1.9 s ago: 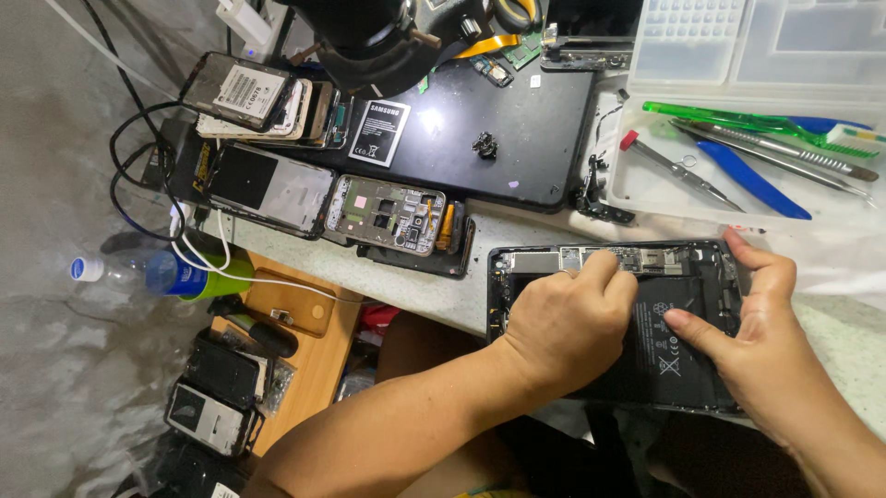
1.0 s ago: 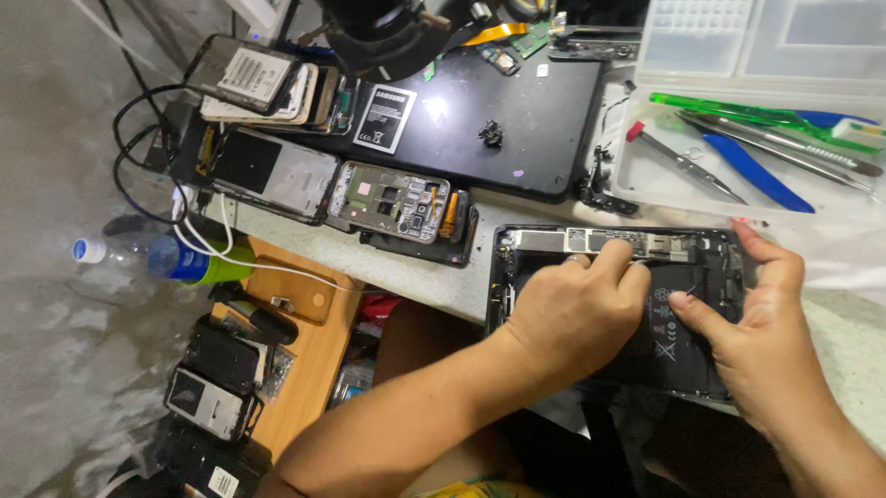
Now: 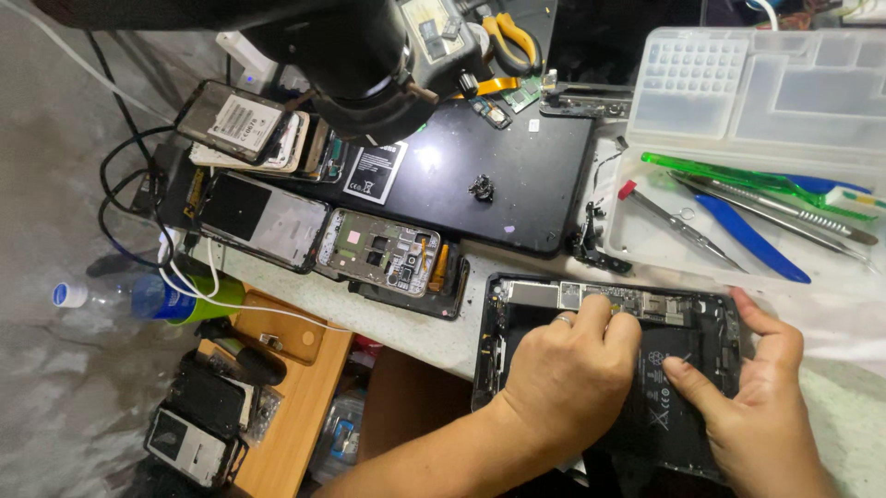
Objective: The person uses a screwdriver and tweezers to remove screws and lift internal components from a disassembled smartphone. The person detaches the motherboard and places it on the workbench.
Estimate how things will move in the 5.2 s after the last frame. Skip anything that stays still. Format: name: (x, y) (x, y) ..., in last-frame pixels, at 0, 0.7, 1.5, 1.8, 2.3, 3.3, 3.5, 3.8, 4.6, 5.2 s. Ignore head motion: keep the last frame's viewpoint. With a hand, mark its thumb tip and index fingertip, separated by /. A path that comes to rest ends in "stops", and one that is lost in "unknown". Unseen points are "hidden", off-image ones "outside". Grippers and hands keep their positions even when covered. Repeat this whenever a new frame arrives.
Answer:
opened black tablet chassis with battery: (623, 376) (610, 379) (601, 375) (603, 374) (604, 378) (593, 380) stops
silver metal tweezers: hidden hidden hidden hidden (622, 346) (622, 339) (569, 315) (569, 326) (562, 359) (672, 257)
left hand: (616, 349)/(613, 349) (620, 350)/(608, 357) (640, 363)/(623, 366) (661, 359)/(640, 367) (604, 374)/(597, 382) (585, 362)/(595, 351) (557, 346)/(551, 312) (552, 331)/(545, 301) (547, 327)/(550, 311) (608, 253)/(626, 234)
right hand: (669, 361)/(735, 294) (660, 371)/(727, 305) (657, 369)/(722, 303) (662, 367)/(722, 297) (654, 367)/(707, 300) (664, 370)/(699, 309) (683, 369)/(705, 313) (665, 356)/(682, 326) (674, 343)/(675, 326) (680, 349)/(678, 332)

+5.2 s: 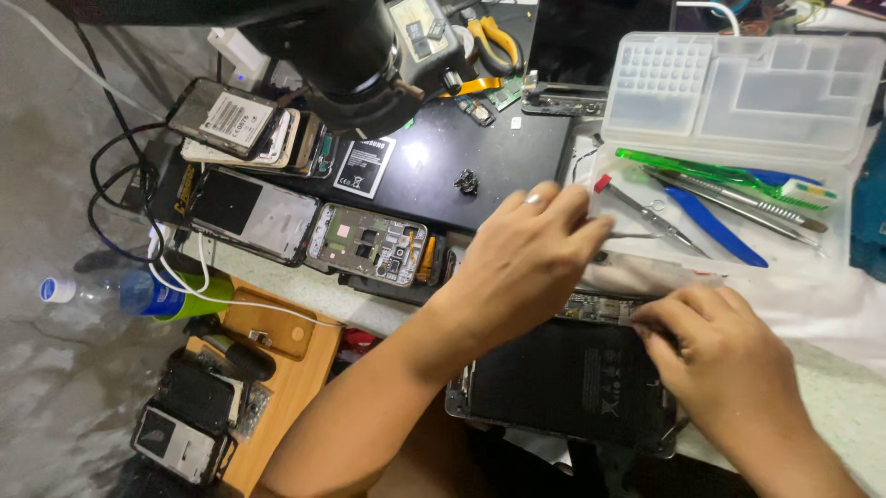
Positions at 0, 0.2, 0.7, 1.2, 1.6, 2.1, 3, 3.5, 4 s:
silver metal tweezers: (620, 237) (700, 248) (653, 226) stops
curved-tip metal tweezers: (741, 212) (741, 212) (741, 212) hidden hidden hidden outside (583, 380) (591, 385)
left hand: (578, 245)/(594, 227) (680, 225)/(685, 217) (741, 180)/(749, 173) (801, 232)/(753, 231) (795, 224)/(758, 225) (798, 240)/(765, 245) outside (611, 398)/(607, 363) (578, 407)/(570, 387)
right hand: (647, 338)/(645, 322) (649, 332)/(645, 322) (646, 339)/(638, 322) (641, 329)/(642, 314) (654, 329)/(650, 313) (653, 328)/(652, 313) (648, 334)/(649, 316) (629, 364)/(625, 331) (634, 384)/(621, 368)

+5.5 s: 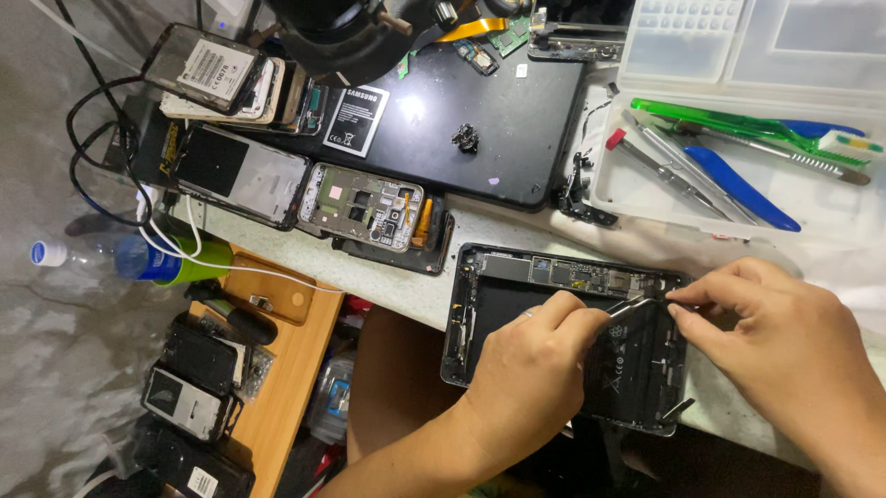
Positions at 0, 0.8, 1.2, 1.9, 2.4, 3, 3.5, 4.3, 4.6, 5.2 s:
curved-tip metal tweezers: (620, 308) (624, 311) (612, 301) (614, 307) (611, 306) (614, 312) (608, 302) (606, 309) (592, 312) (605, 315)
left hand: (574, 344)/(605, 321) (584, 344)/(612, 321) (572, 338)/(594, 311) (573, 344)/(599, 315) (581, 341)/(598, 316) (595, 332)/(606, 314) (580, 346)/(592, 313) (575, 334)/(594, 312) (557, 340)/(579, 312) (578, 348)/(589, 330)

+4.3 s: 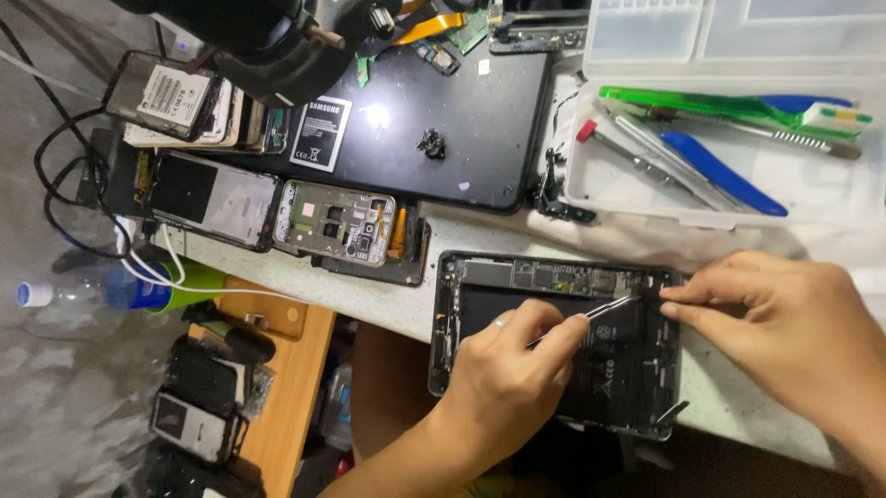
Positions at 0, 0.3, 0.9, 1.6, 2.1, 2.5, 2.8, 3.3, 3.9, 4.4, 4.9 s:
curved-tip metal tweezers: (595, 314) (582, 317) (595, 321) (607, 319) (582, 290) (583, 324) (592, 313) (603, 306) (597, 297) hidden hidden
left hand: (566, 342)/(583, 320) (548, 349)/(568, 319) (570, 356)/(580, 337) (593, 345)/(584, 349) (561, 329)/(574, 300) (546, 348)/(566, 328) (565, 360)/(573, 320) (580, 349)/(583, 319) (565, 331)/(574, 313) (574, 284)/(585, 274) (623, 288)/(588, 280)

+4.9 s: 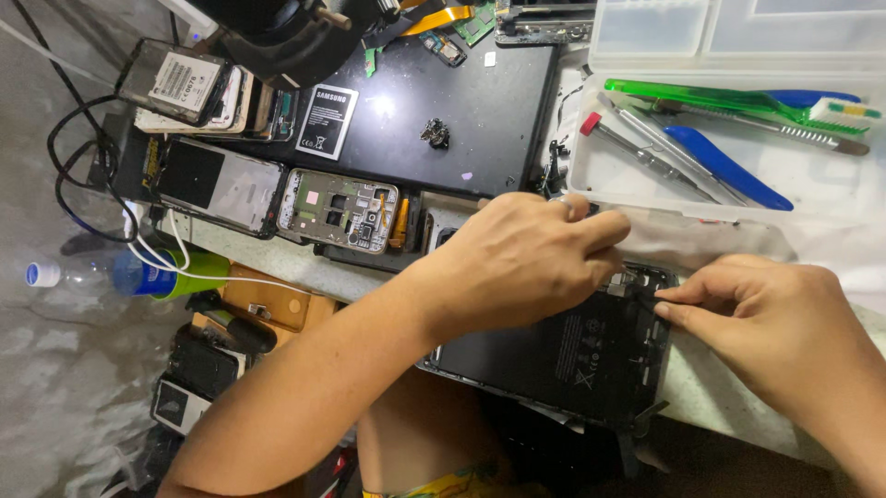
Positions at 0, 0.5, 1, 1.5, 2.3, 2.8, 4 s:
long narrow motherboard: (619, 284) (619, 284) (619, 284) (619, 284) (619, 284) (619, 284) (515, 285)
curved-tip metal tweezers: hidden hidden hidden hidden (616, 301) (605, 302) (420, 242)
left hand: (610, 279)/(577, 272) (562, 256)/(581, 254) (590, 261)/(581, 261) (601, 287)/(581, 283) (607, 330)/(565, 339) (574, 324)/(571, 321) (451, 275)/(450, 252)
right hand: (665, 309)/(677, 298) (666, 307)/(678, 296) (667, 303)/(679, 292) (663, 306)/(679, 293) (662, 307)/(675, 292) (657, 316)/(656, 280) (668, 294)/(655, 261)

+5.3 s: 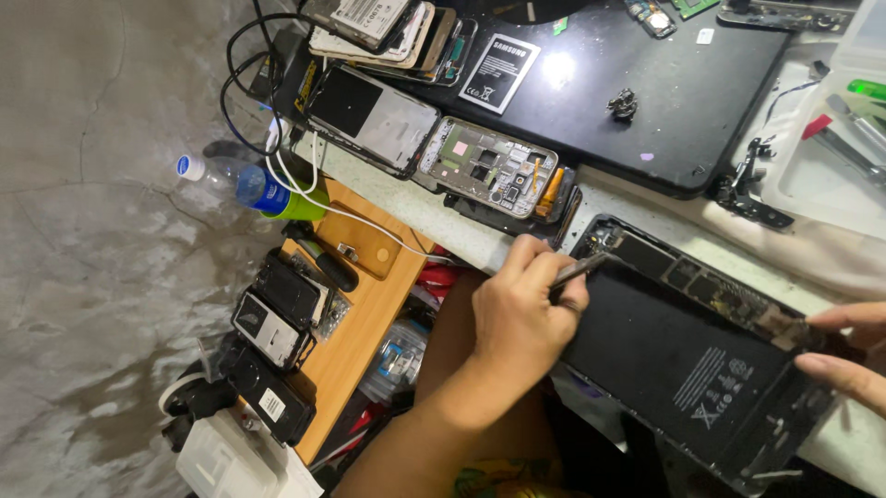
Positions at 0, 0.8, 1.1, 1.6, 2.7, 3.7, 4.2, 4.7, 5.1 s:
long narrow motherboard: (709, 290) (690, 283) (698, 285) (703, 285) (710, 278) (755, 287) (760, 305) (780, 314) outside
curved-tip metal tweezers: (576, 271) (600, 278) (597, 274) (593, 263) (587, 231) (599, 240) (600, 244) (684, 317) outside
left hand: (578, 276)/(570, 268) (595, 280)/(580, 270) (595, 284)/(583, 273) (605, 269)/(609, 257) (593, 252)/(590, 242) (651, 242)/(651, 241) (643, 248)/(640, 254) (762, 326)/(730, 329) (847, 462)/outside
right hand: (799, 359)/(809, 328) (689, 303)/(703, 249) (691, 301)/(710, 257) (698, 302)/(716, 258) (709, 299)/(734, 260) (732, 315)/(761, 243) (831, 405)/(854, 347) (846, 411)/(859, 354) (855, 389)/(849, 331)

